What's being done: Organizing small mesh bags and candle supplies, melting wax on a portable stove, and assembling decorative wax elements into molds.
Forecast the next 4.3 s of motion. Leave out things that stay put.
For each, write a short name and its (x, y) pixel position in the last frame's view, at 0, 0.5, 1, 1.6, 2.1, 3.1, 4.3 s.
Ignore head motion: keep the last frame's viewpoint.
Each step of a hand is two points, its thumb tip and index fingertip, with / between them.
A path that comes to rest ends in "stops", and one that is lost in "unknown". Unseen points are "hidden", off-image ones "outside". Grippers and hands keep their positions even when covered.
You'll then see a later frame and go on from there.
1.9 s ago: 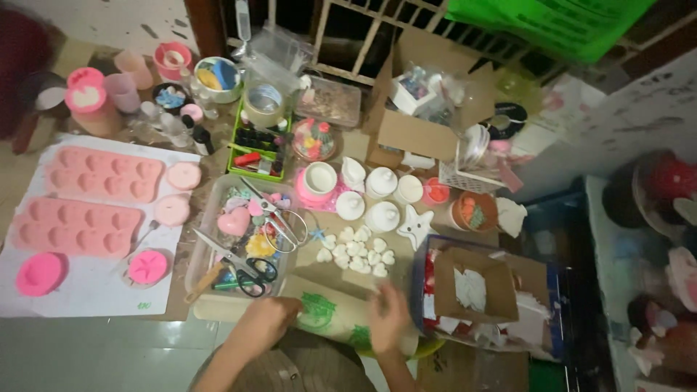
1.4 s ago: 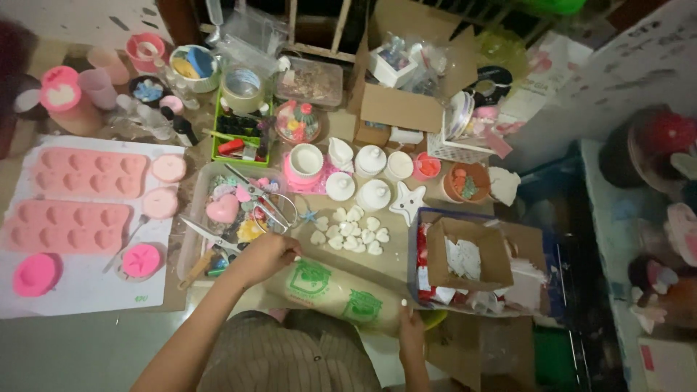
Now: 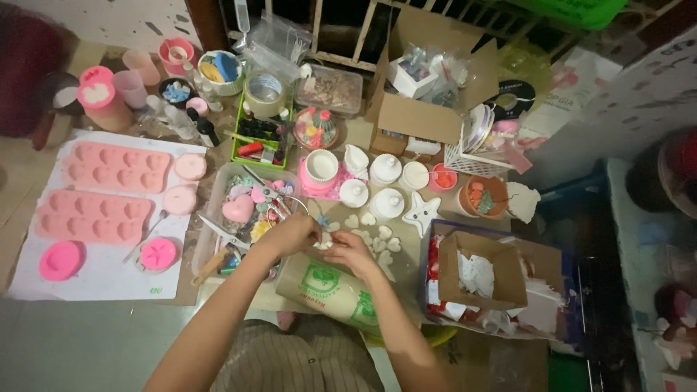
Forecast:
small white wax heart: (323, 241) (310, 259) (309, 259) (311, 262) (314, 259) hidden (306, 259)
large black-handled scissors: (229, 238) (229, 238) (229, 238) (229, 238) (229, 238) (223, 252) (335, 343)
left hand: (310, 242)/(317, 240) (311, 241)/(315, 239) (308, 240)/(314, 238) (316, 250)/(319, 234) (308, 260)/(314, 248) (306, 257)/(305, 248) (305, 257)/(307, 253)
right hand: (333, 245)/(327, 235) (319, 260)/(312, 251) (324, 260)/(316, 253) (309, 268)/(310, 251) (313, 269)/(311, 260) (256, 269)/(264, 255) (348, 335)/(325, 369)

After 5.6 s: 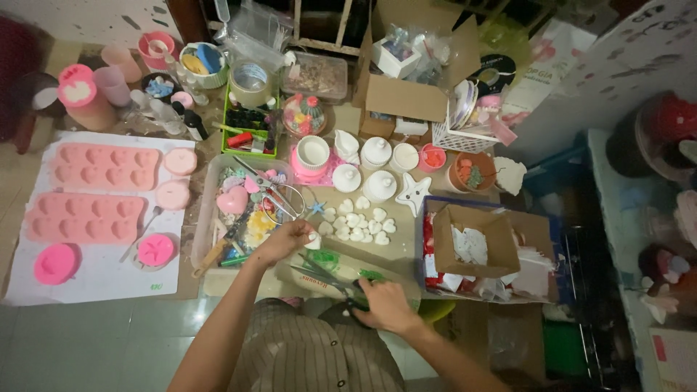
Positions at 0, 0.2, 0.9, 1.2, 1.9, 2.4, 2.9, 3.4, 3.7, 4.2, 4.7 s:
small white wax heart: (313, 240) (307, 221) (254, 207) (271, 207) (309, 231) (320, 276) (314, 258) (317, 258) (321, 261) (318, 257) (320, 264)
large black-handled scissors: (340, 287) (330, 286) (274, 185) (267, 182) stops
left hand: (313, 237)/(314, 235) (305, 220)/(308, 215) (242, 205)/(249, 207) (258, 202)/(268, 202) (296, 222)/(306, 225) (315, 261)/(328, 269) (306, 257)/(315, 251) (311, 260)/(316, 246) (316, 265)/(320, 250) (317, 263)/(312, 233) (322, 276)/(320, 221)
right hand: (355, 310)/(363, 284) (349, 305)/(354, 285) (291, 206)/(303, 192) (302, 216)/(293, 213) (318, 224)/(320, 219) (322, 266)/(320, 250) (350, 267)/(353, 242) (333, 265)/(345, 260) (341, 241)/(342, 243) (325, 253)/(322, 240) (348, 247)/(345, 233)

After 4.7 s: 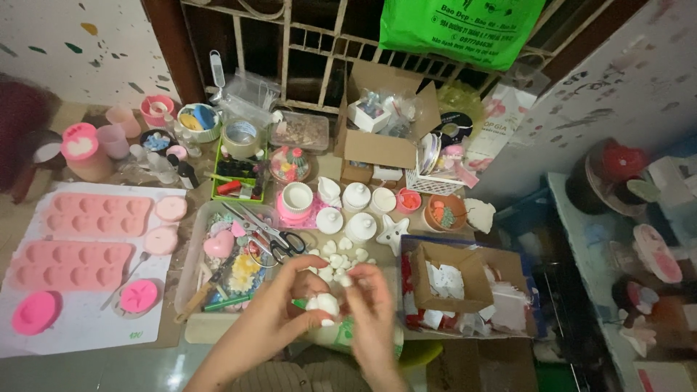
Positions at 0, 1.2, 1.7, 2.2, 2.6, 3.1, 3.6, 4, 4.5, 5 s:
small white wax heart: (322, 306) (334, 298) (338, 305) (338, 306) (332, 305) (336, 294) (342, 297) (343, 291) (330, 313) (315, 309)
left hand: (325, 316)/(322, 265) (331, 304)/(318, 248) (332, 310)/(333, 265) (333, 318)/(336, 283) (328, 313)/(317, 260) (330, 305)/(309, 251) (339, 306)/(329, 254) (339, 298)/(322, 250) (326, 319)/(334, 306) (315, 314)/(315, 308)
right hand: (347, 290)/(344, 277) (362, 307)/(375, 294) (346, 306)/(354, 296) (343, 281)/(343, 282) (348, 276)/(339, 273) (351, 303)/(356, 291) (346, 278)/(346, 276) (348, 276)/(343, 275) (328, 321)/(321, 328) (312, 325)/(319, 294)

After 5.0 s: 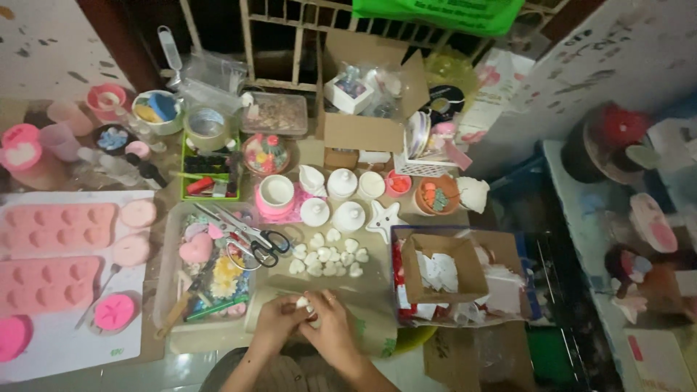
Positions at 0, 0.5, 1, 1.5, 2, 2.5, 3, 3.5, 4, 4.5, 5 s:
small white wax heart: (306, 307) (373, 246) (373, 239) hidden hidden hidden hidden hidden hidden hidden hidden
metal spoon: (98, 295) (98, 295) (98, 295) (98, 295) (98, 295) (98, 295) (98, 295) (98, 295) (125, 267) (138, 262) (143, 265)
left hand: (307, 310)/(307, 303) (244, 316)/(253, 309) (228, 323)/(227, 314) (208, 332)/(207, 332) outside outside outside outside outside outside outside
right hand: (304, 324)/(309, 291) (365, 250)/(378, 240) (367, 264)/(372, 250) (354, 329)/(355, 315) (327, 293)/(322, 282) (255, 285)/(245, 277) outside (82, 295)/(100, 290) (99, 294)/(115, 291) (111, 291)/(122, 294) (117, 289)/(126, 291)

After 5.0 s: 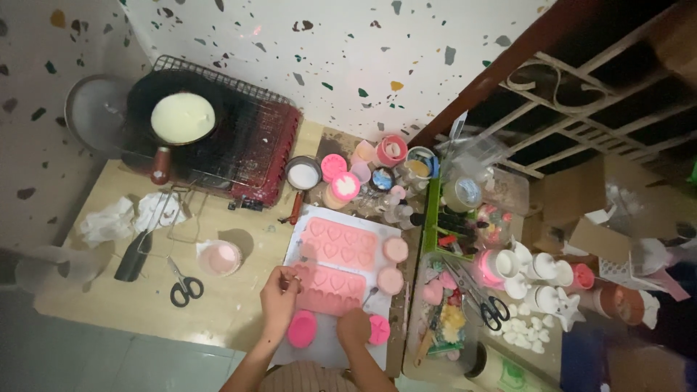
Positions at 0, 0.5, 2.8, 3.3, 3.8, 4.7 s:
metal spoon: (368, 297) (369, 295) (170, 85) (132, 70) (169, 95) hidden
left hand: (295, 278)/(295, 274) (306, 288)/(305, 284) unknown
right hand: (347, 314)/(350, 316) (345, 310)/(343, 316) (184, 93)/(190, 91) (151, 74)/(160, 78) (198, 103)/(192, 96) (316, 130)/(315, 136)

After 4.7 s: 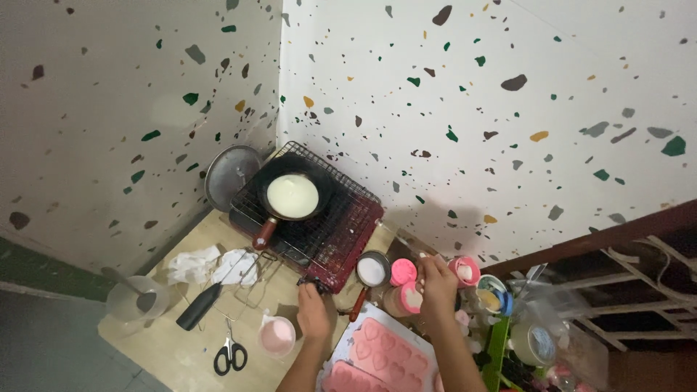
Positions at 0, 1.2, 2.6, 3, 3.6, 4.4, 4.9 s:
metal spoon: hidden (292, 195) (298, 349) stops
right hand: (424, 258)/(419, 262) (304, 202)/(301, 197) outside unknown

